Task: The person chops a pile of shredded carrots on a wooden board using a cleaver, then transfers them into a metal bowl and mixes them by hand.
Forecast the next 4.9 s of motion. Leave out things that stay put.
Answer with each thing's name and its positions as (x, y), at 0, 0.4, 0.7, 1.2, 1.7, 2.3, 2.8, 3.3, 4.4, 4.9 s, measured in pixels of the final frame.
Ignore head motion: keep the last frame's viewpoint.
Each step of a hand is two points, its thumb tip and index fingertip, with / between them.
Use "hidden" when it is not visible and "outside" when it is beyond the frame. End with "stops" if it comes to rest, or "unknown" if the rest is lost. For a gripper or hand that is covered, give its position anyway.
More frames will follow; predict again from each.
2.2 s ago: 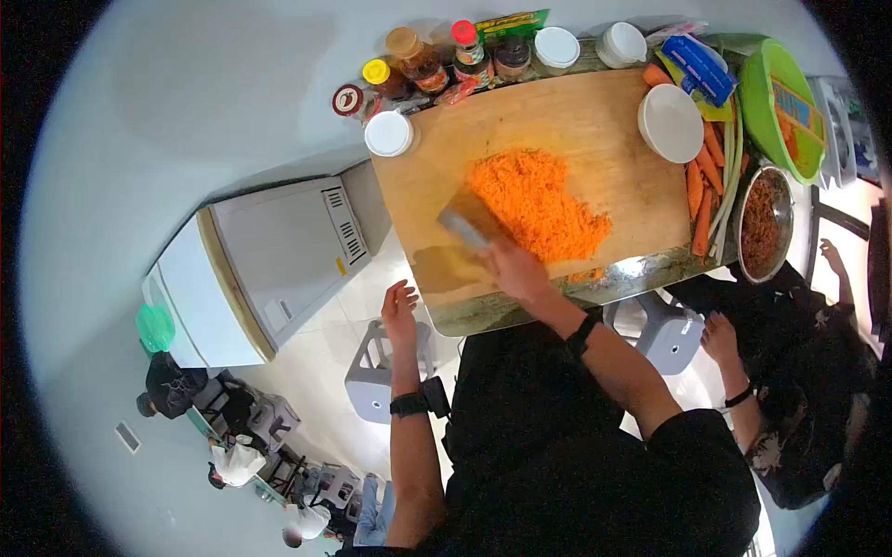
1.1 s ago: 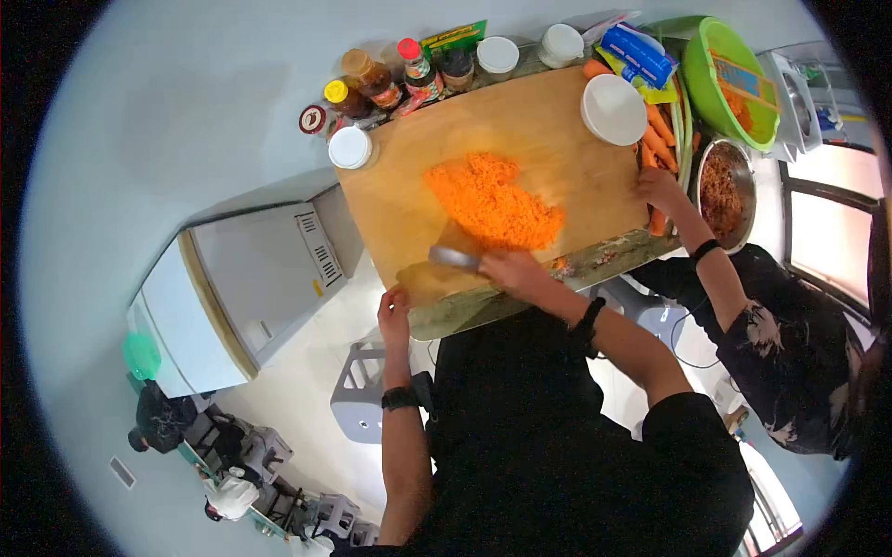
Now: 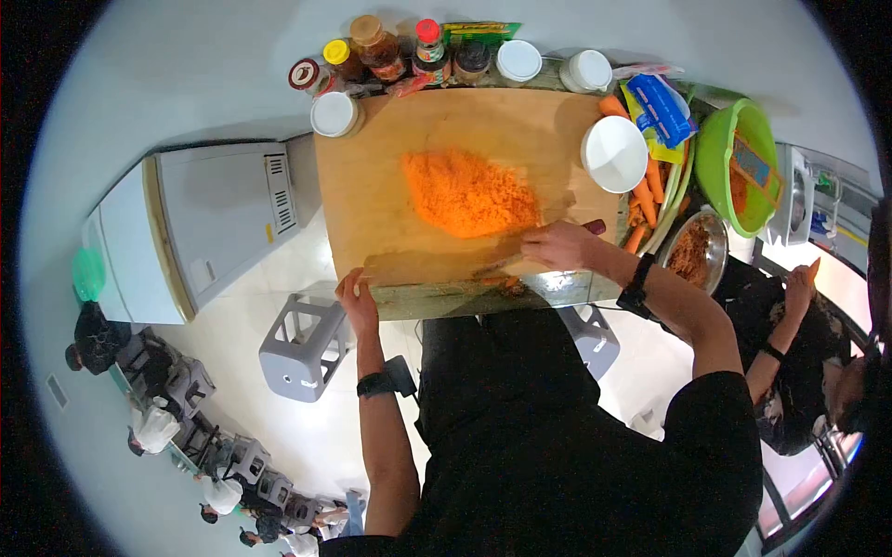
steel cleaver: (505, 262) (504, 224) (548, 197) (521, 196) (532, 143) (470, 110) (432, 112) (420, 194) (510, 204) (512, 202)
pile of shredded carrots: (470, 194) (465, 191) (469, 196) (460, 193) (461, 196) (461, 196) (461, 196) (463, 213) (466, 203) (466, 203)
left hand: (363, 282)/(362, 271) (364, 279)/(361, 267) (366, 277)/(361, 262) (381, 278)/(373, 239) (377, 283)/(371, 240) (368, 284)/(371, 242) stops
right hand: (537, 255)/(529, 246) (539, 223)/(541, 213) (564, 233)/(564, 229) (519, 238)/(528, 211) (533, 181)/(538, 148) (499, 153)/(492, 128) (473, 149)/(455, 125) (468, 196)/(442, 181) (510, 251)/(525, 264) (516, 250)/(528, 256)

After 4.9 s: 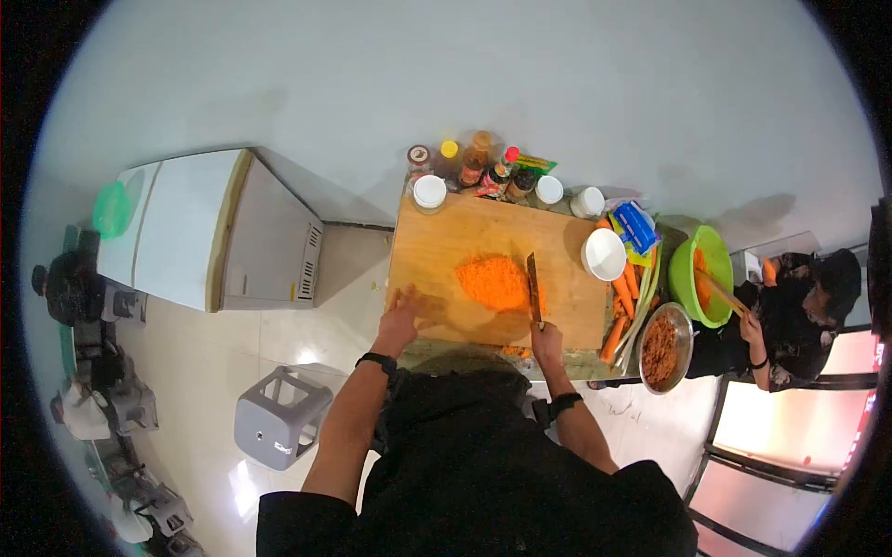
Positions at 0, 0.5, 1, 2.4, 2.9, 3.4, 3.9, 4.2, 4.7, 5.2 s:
steel cleaver: (532, 287) (540, 286) (529, 281) (516, 279) (512, 282) (504, 283) (515, 281) (519, 278) (525, 278) (518, 283)
right hand: (533, 322)/(540, 330) (534, 321)/(539, 331) (527, 318)/(529, 328) (514, 319)/(520, 326) (512, 319)/(517, 327) (509, 319)/(514, 327) (513, 316)/(520, 323) (518, 319)/(522, 327) stops

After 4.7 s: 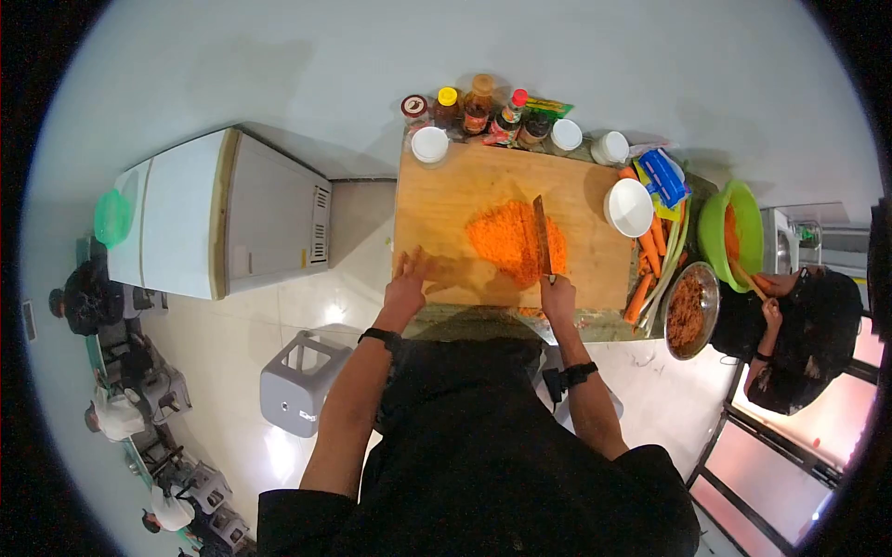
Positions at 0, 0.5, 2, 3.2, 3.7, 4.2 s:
steel cleaver: (542, 235) (535, 240) (512, 245) (520, 230) (480, 229) (481, 244)
right hand: (541, 276)/(549, 285) (539, 279)/(545, 288) (521, 288)/(529, 297) (540, 271)/(552, 280) (491, 269)/(498, 282) (488, 278)/(493, 275)

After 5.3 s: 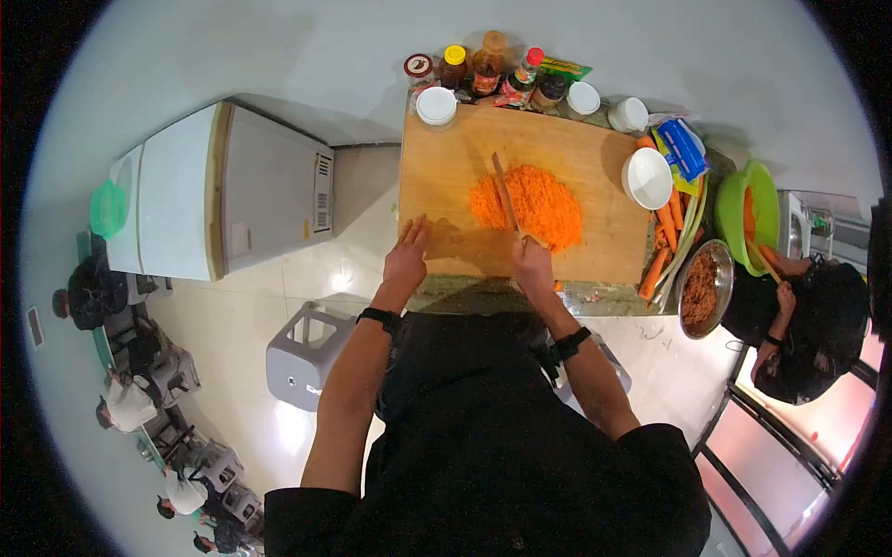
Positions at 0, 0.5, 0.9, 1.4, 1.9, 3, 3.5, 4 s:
steel cleaver: (505, 194) (510, 196) (510, 200) (516, 197) (521, 200) (535, 200) (533, 204) (538, 209)
right hand: (516, 239)/(522, 250) (520, 242)/(525, 253) (520, 245)/(527, 256) (522, 241)/(530, 253) (529, 244)/(536, 258) (539, 240)/(545, 255) (542, 243)/(547, 260) (541, 248)/(548, 263)

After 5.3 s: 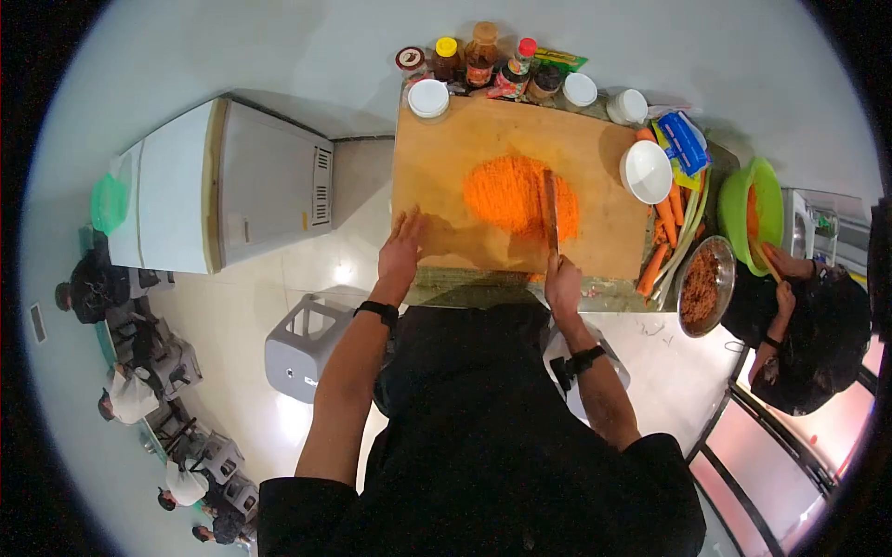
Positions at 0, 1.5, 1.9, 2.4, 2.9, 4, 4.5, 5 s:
steel cleaver: (551, 210) (568, 215) (581, 213) (565, 211) (565, 206) (535, 197) (516, 196) (488, 200)
left hand: (418, 253)/(423, 216) (497, 244)/(511, 217) (463, 242)/(464, 216) (434, 253)/(441, 229) (435, 256)/(434, 230) (429, 251)/(427, 249) (428, 255)/(424, 257) (425, 255)/(420, 256)
right hand: (552, 251)/(554, 269) (575, 252)/(576, 272) (583, 250)/(581, 269) (570, 249)/(572, 271) (563, 247)/(561, 269) (532, 239)/(538, 258) (519, 236)/(525, 255) (500, 243)/(510, 254)

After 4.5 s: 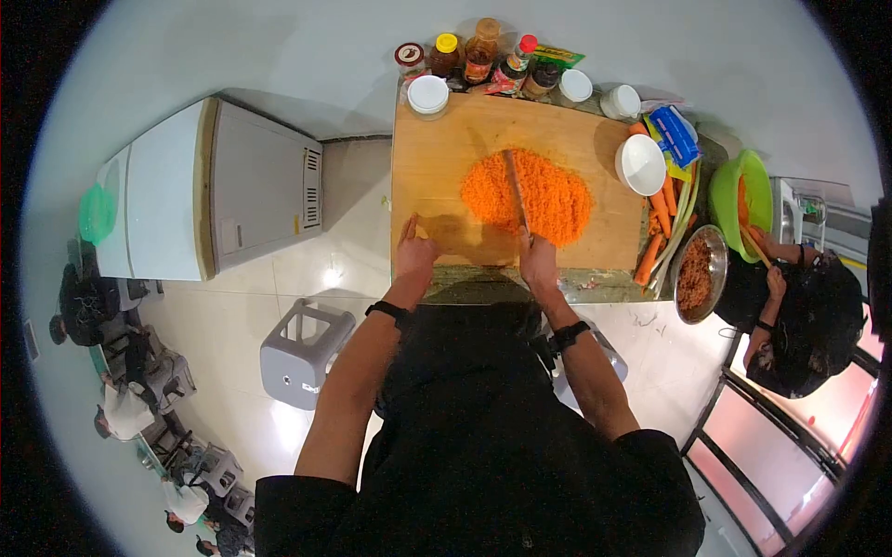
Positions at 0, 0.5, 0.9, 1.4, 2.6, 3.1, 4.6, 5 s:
steel cleaver: (517, 191) (489, 195) (476, 209) (496, 201) (516, 196) (523, 181) (555, 182) (552, 187)
left hand: (429, 253)/(425, 255) (426, 253)/(421, 254) (427, 250)/(423, 248) (415, 252)/(421, 241) (437, 266)/(439, 221) stops
right hand: (521, 230)/(527, 249) (503, 238)/(512, 248) (496, 243)/(508, 251) (509, 240)/(519, 254) (526, 236)/(535, 251) (535, 222)/(543, 235) (561, 219)/(564, 240) (558, 223)/(562, 240)

